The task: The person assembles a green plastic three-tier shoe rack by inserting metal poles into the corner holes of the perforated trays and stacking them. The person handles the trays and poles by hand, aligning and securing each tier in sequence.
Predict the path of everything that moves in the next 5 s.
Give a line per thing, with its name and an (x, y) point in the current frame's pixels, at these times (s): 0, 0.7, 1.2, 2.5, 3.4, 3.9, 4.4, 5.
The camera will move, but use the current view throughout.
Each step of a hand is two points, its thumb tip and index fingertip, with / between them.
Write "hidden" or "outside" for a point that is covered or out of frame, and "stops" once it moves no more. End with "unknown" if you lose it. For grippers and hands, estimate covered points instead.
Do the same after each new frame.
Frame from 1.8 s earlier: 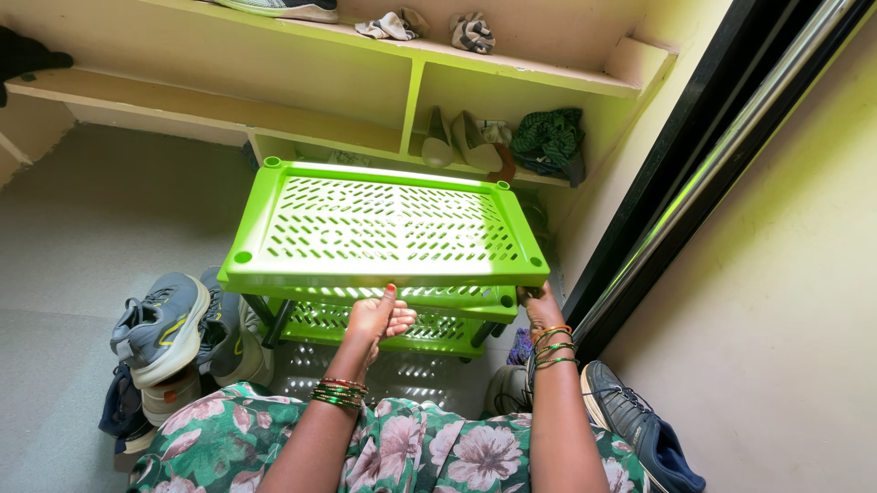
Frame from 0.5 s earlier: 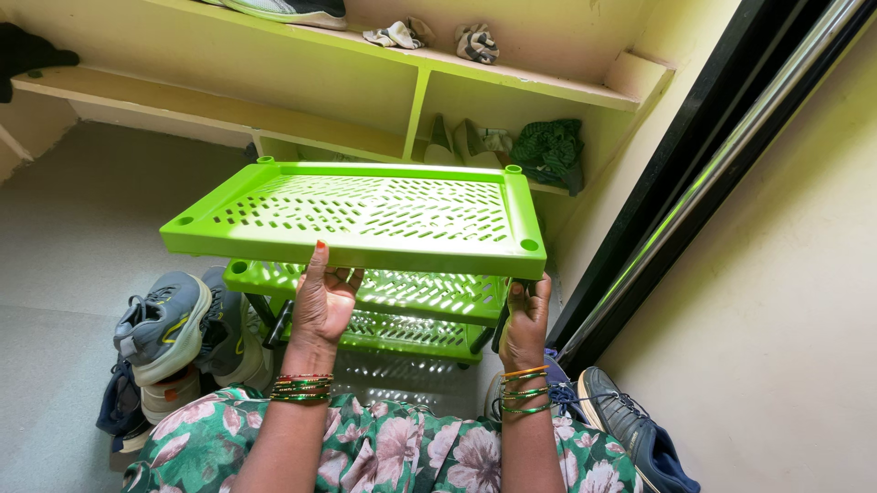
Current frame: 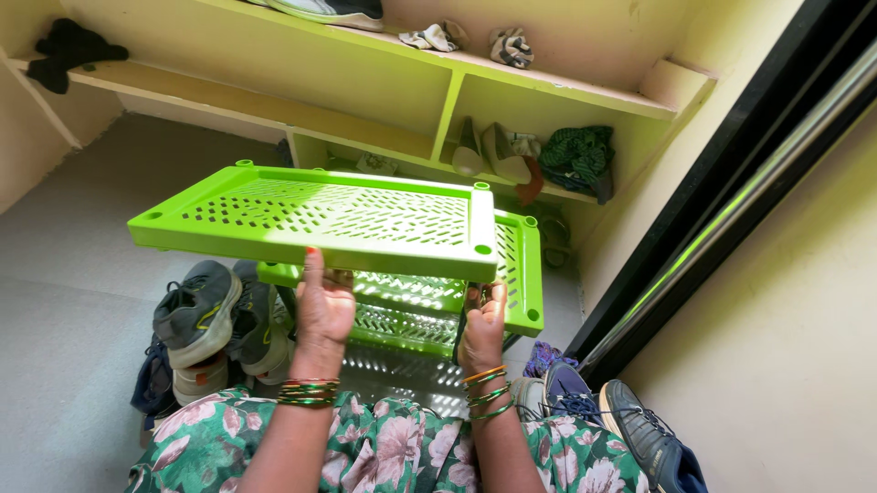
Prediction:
green perforated plastic tray: (329, 216) (299, 222) (301, 222) (297, 215) (284, 220) stops
gray metal pole: (463, 329) (420, 341) (421, 334) (392, 318) (373, 346) hidden hidden (376, 318)
left hand: (310, 253)/(317, 247) (349, 260)/(359, 247) (354, 262)/(363, 244) (336, 255)/(348, 240) (357, 269)/(365, 260) (363, 276)/(372, 269) (363, 278)/(371, 269) (318, 270)/(329, 255)
right hand: (467, 309)/(484, 268) (413, 311)/(408, 291) (404, 309)/(406, 291) (392, 330)/(376, 308) (376, 343)/(364, 323) (377, 315)/(376, 306) (384, 339)/(386, 308) (377, 316)/(360, 297)

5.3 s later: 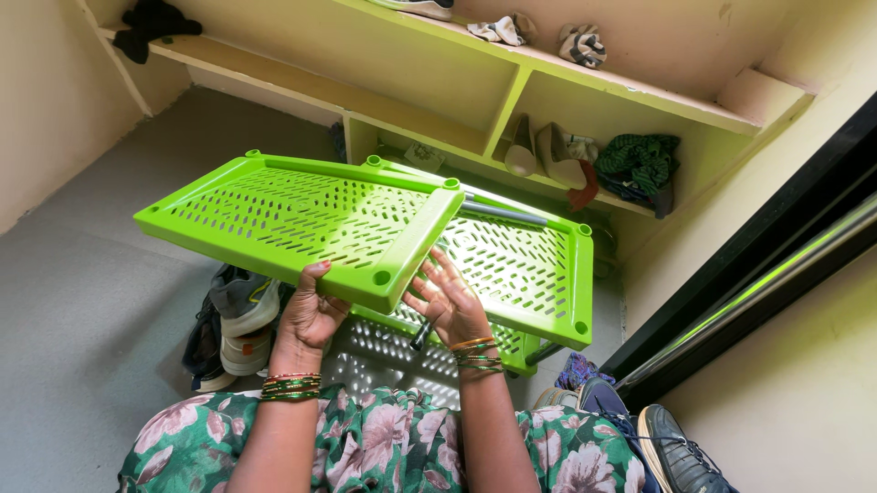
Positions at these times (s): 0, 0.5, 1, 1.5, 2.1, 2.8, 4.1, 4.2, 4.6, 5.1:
green perforated plastic tray: (304, 219) (226, 254) (169, 281) (163, 318) (172, 325) (155, 329) stops
green plastic tiered shoe rack: (469, 253) (469, 253) (469, 253) (469, 253) (469, 253) (469, 253) (469, 253) (469, 253) (469, 253) (488, 263)
left hand: (326, 266)/(337, 251) (256, 276)/(265, 262) (203, 282)/(214, 270) (190, 291)/(202, 278) (203, 307)/(229, 289) (272, 295)/(297, 299) (341, 282)/(350, 279) (349, 280)/(357, 277) (362, 276)/(360, 274) (398, 291)/(385, 296)
right hand: (443, 274)/(431, 249) (342, 296)/(345, 256) (293, 325)/(291, 282) (292, 328)/(290, 288) (298, 328)/(297, 292) (347, 304)/(347, 274) (401, 292)/(400, 286) (410, 293)/(408, 292) (469, 298)/(469, 301) (509, 314)/(500, 326)

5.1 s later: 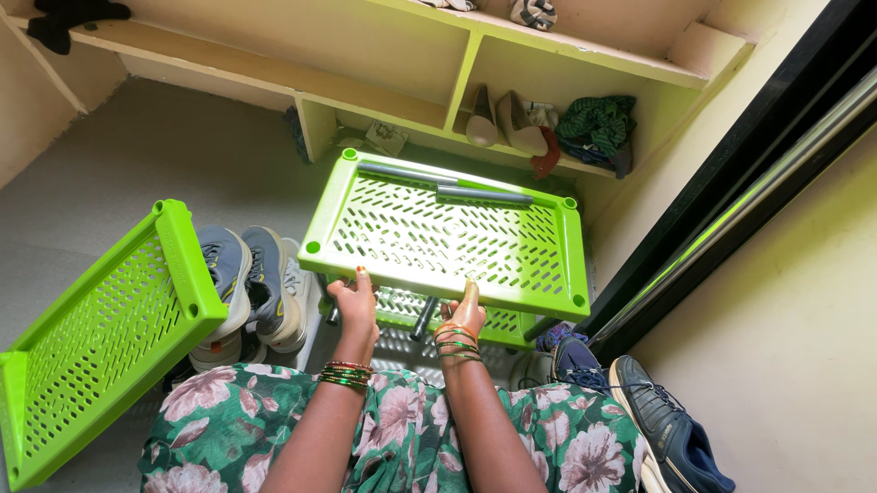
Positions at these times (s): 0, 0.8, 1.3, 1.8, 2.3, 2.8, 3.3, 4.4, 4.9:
green plastic tiered shoe rack: (447, 233) (449, 237) (452, 238) (452, 238) (452, 238) (453, 239) (477, 232) (480, 235) (486, 241)
left hand: (361, 271)/(349, 277) (359, 299)/(358, 286) (373, 298)/(375, 288) (385, 301)/(385, 311) (341, 296)/(309, 294) (335, 283)/(315, 268) (343, 298)/(348, 278) (346, 316)/(345, 318) (345, 316)/(339, 314)
right hand: (474, 282)/(467, 295) (438, 311)/(447, 295) (408, 324)/(403, 315) (407, 312)/(393, 309) (396, 314)/(394, 304) (394, 313)/(407, 311) (387, 313)/(393, 303) (347, 301)/(361, 295) (364, 313)/(367, 319)

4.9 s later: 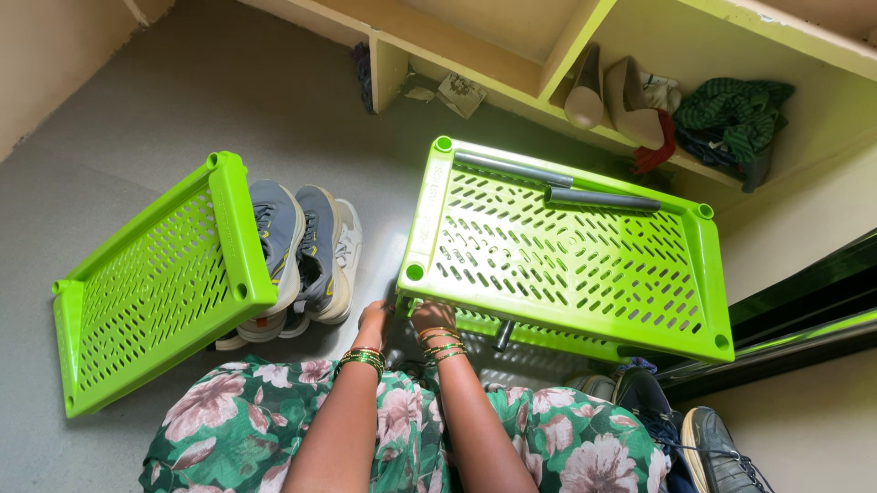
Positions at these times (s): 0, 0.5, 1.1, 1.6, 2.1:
left hand: (395, 304)/(388, 299) (391, 302)/(403, 303) (403, 299)/(407, 295) (396, 302)/(401, 303) (401, 310)/(402, 302)
right hand: (416, 306)/(417, 312) (389, 301)/(401, 304) (393, 303)/(404, 299) (378, 297)/(388, 302) (385, 283)/(387, 302)

